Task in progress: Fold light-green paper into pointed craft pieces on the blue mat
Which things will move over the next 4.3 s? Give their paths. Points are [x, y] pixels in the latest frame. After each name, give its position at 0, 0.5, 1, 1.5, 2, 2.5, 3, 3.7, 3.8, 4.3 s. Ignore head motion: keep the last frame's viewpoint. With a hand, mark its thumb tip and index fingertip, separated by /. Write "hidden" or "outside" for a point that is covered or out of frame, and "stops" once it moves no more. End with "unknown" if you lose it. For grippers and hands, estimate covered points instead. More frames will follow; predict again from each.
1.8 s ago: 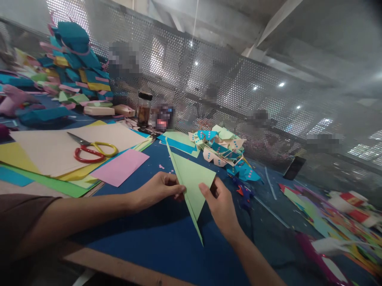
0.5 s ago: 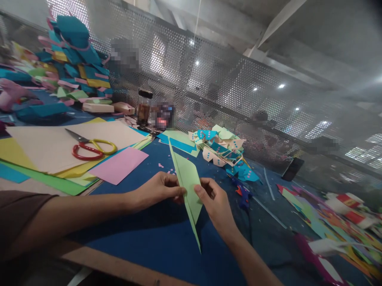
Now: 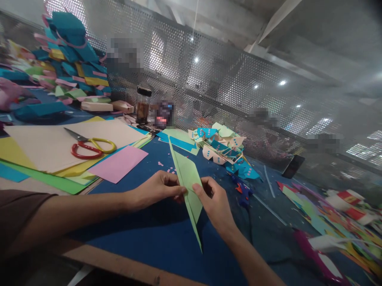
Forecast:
right hand: [195, 185]/[193, 187] [194, 185]/[194, 187] [194, 185]/[194, 187] [194, 185]/[194, 187] [194, 186]/[194, 187] [193, 186]/[194, 188] [193, 186]/[194, 189] [189, 189]/[191, 194] [189, 189]/[191, 195] [189, 189]/[193, 198]

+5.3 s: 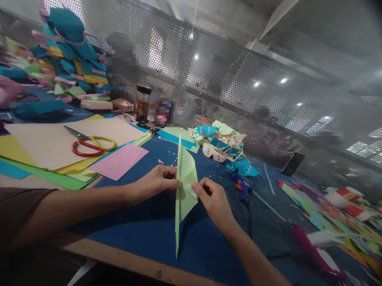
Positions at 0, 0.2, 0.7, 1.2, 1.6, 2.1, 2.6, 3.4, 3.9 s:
folded light-green paper: [186, 186] [186, 185] [186, 184] [186, 189] [187, 191] [187, 194] [188, 197] [185, 186] [185, 182]
left hand: [184, 187]/[183, 189] [184, 186]/[183, 188] [182, 183]/[180, 186] [184, 192]/[184, 193] [185, 196]/[185, 197] [184, 200]/[182, 201] [184, 202]/[182, 204] [184, 185]/[177, 187] [182, 179]/[173, 185]
right hand: [193, 183]/[199, 197] [193, 182]/[200, 199] [191, 185]/[201, 199] [192, 184]/[199, 196] [194, 183]/[200, 196] [196, 181]/[201, 193] [202, 179]/[201, 191] [189, 186]/[191, 198] [186, 190]/[194, 203]

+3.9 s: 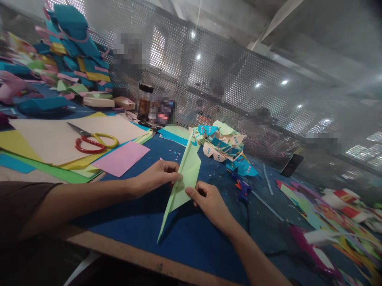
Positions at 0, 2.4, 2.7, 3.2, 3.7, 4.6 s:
folded light-green paper: [186, 180] hidden [179, 168] [179, 161] [177, 160] [179, 165]
red-and-yellow-handled scissors: [91, 139] [159, 124] [221, 180] [212, 193] [210, 193] [207, 198]
right hand: [187, 188]/[194, 201] [142, 143]/[151, 144] [210, 189]/[209, 184] [206, 202]/[207, 204] [205, 204]/[208, 209] [206, 211]/[207, 214]

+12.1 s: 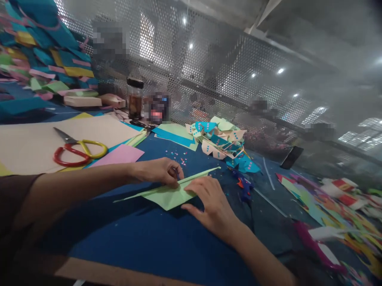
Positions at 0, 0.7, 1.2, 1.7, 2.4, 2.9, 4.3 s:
folded light-green paper: [178, 191] [186, 195] [188, 196] [189, 194] stops
left hand: [179, 188]/[182, 182] [181, 187]/[187, 189] [183, 186]/[186, 196] [182, 189]/[185, 198] [188, 191]/[187, 197] [186, 190]/[187, 197] [186, 198]/[180, 204]
right hand: [184, 206]/[185, 192] [194, 198]/[191, 202] [194, 199]/[193, 204] [194, 199]/[194, 203] [196, 197]/[197, 203] [198, 196]/[200, 202] [197, 196]/[201, 203]

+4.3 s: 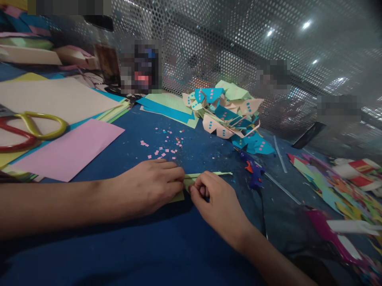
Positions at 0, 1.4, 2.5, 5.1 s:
left hand: [179, 191]/[173, 198] [180, 192]/[171, 197] [180, 189]/[182, 192] [182, 187]/[179, 192]
right hand: [195, 187]/[200, 196] [196, 189]/[200, 196] [201, 204]/[198, 209] [200, 197]/[188, 195]

